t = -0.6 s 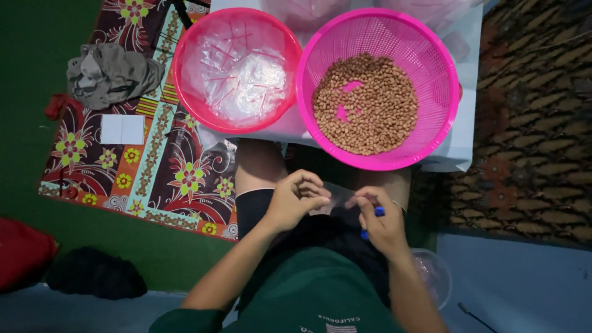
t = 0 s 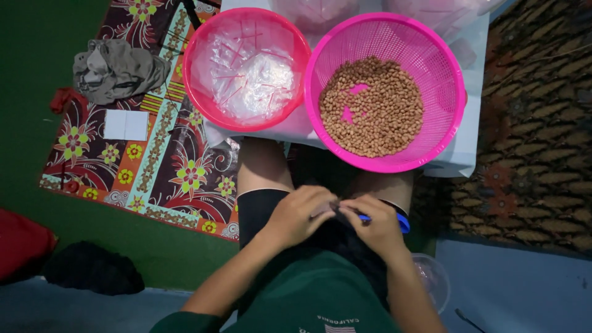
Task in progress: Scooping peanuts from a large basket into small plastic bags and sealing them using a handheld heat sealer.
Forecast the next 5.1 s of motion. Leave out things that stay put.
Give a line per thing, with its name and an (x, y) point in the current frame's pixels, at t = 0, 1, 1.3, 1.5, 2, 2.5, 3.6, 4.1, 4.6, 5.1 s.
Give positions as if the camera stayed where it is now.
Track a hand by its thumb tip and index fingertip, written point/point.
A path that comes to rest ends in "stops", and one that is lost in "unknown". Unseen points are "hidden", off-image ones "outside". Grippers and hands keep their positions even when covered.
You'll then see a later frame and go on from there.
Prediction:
small clear zip bag: (333, 207) (332, 203) (333, 208) (334, 207) (339, 216) (323, 172) (341, 129) (341, 124) (348, 121) (369, 157)
blue plastic ladle: (387, 221) (372, 219) (380, 228) (379, 232) (386, 229) (407, 137) (415, 143) (418, 142) (382, 146) (457, 242)
left hand: (333, 212)/(333, 199) (341, 220)/(339, 214) (328, 211)/(324, 206) (330, 213)/(330, 215) (331, 218)/(332, 216) (308, 175)/(310, 175) (325, 136)/(324, 135) (338, 123)/(337, 119) (343, 126)/(337, 108) (355, 160)/(355, 155)
right hand: (342, 210)/(341, 205) (337, 215)/(340, 211) (342, 218)/(343, 216) (339, 216)/(342, 216) (356, 225)/(356, 223) (435, 163)/(423, 151) (452, 173)/(437, 158) (457, 177)/(440, 159) (397, 195)/(398, 184) (488, 286)/(485, 276)

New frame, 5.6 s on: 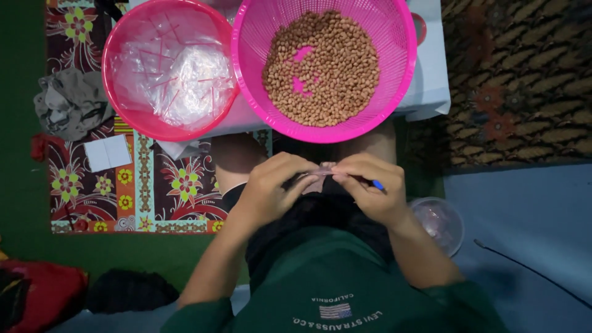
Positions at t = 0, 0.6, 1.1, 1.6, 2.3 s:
small clear zip bag: (321, 173) (317, 178) (317, 180) (319, 135) (207, 58)
blue plastic ladle: (375, 184) (364, 186) (356, 187) (384, 175) (384, 174)
left hand: (316, 176)/(318, 167) (315, 179)/(315, 170) (316, 175)/(317, 176) (313, 139)/(314, 126) (198, 26)/(188, 20)
right hand: (333, 172)/(332, 172) (327, 172)/(327, 173) (324, 176)/(325, 177) (349, 170)/(356, 152) (358, 177)/(359, 160)

